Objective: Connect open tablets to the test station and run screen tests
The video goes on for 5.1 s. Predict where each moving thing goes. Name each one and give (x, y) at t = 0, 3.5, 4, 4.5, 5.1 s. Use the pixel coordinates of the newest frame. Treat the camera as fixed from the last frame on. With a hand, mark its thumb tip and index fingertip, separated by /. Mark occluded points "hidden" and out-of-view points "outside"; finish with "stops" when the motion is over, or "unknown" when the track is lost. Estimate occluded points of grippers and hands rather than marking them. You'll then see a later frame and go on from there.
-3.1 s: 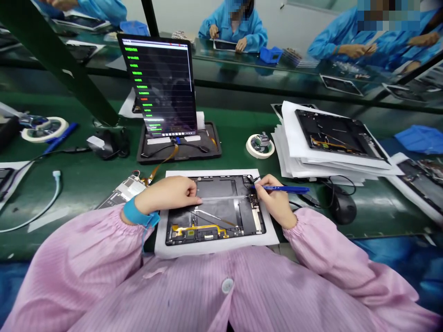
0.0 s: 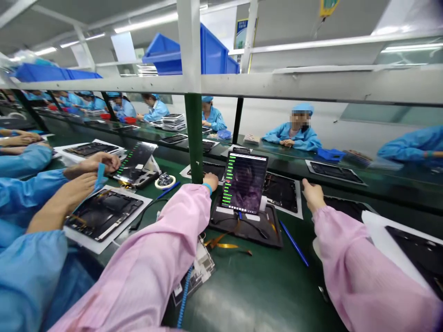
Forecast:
open tablet on white foam sheet: (212, 171) (276, 326) outside outside (274, 324)
open tablet on white foam sheet: (345, 208) (293, 199) (353, 179) outside (410, 294)
orange flex ribbon cable: (232, 247) hidden hidden hidden (248, 286)
left hand: (221, 184)/(218, 179) (248, 276)/(252, 277) (259, 283)/(258, 286) (254, 270)/(255, 275) (242, 284)/(247, 289)

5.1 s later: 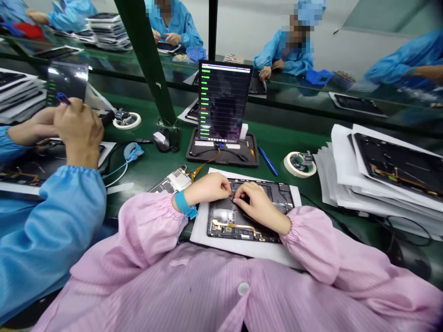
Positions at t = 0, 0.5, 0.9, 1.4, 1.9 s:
left hand: (226, 193)/(230, 196) (228, 198)/(231, 200) (228, 198)/(231, 201) (234, 196)/(232, 194) (235, 198)/(231, 196)

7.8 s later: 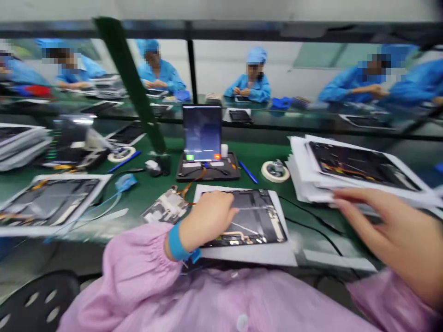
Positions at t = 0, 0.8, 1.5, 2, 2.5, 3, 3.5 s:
open tablet on white foam sheet: (241, 218) (236, 222) (237, 228) (239, 226) (238, 228) (240, 229) (235, 228)
black plug-in cable: (311, 228) (289, 205) (285, 220) (285, 220) (281, 224) (285, 220) (283, 224)
left hand: (233, 209)/(229, 206) (247, 192)/(244, 192) (250, 195)/(247, 198) stops
right hand: (337, 207)/(331, 199) (289, 210)/(284, 212) (287, 219)/(281, 219) (287, 219)/(282, 218) (284, 227)/(276, 226) (285, 224)/(280, 211) (289, 225)/(280, 221)

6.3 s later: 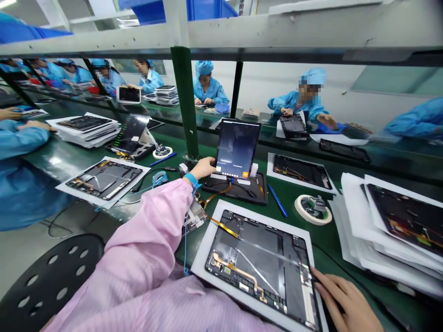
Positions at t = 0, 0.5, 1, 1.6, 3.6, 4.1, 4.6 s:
open tablet on white foam sheet: (301, 172) (301, 172) (301, 172) (301, 172) (268, 161) (329, 183) outside
black plug-in cable: (314, 274) (315, 274) (314, 273) (313, 273) hidden (335, 287) (335, 287)
left hand: (216, 170)/(218, 163) (219, 169)/(215, 166) (214, 168)/(220, 161) (248, 199)/(252, 195) (281, 232)/(275, 229) (279, 231)/(274, 230) (277, 231)/(271, 233)

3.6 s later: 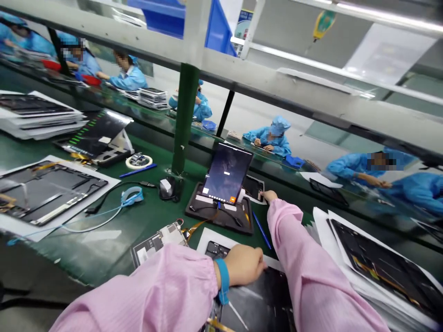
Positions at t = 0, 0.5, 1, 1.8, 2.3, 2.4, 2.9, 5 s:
open tablet on white foam sheet: (253, 188) (304, 217) (404, 273) (392, 277) stops
black plug-in cable: hidden outside outside outside (309, 327) (307, 327) (304, 328) (303, 324)
left hand: (266, 267)/(259, 263) (265, 266)/(258, 264) (262, 266)/(255, 267) (261, 267)/(254, 268) (261, 267)/(253, 267) (261, 266)/(254, 268) (261, 266)/(253, 267) (260, 257)/(254, 259)

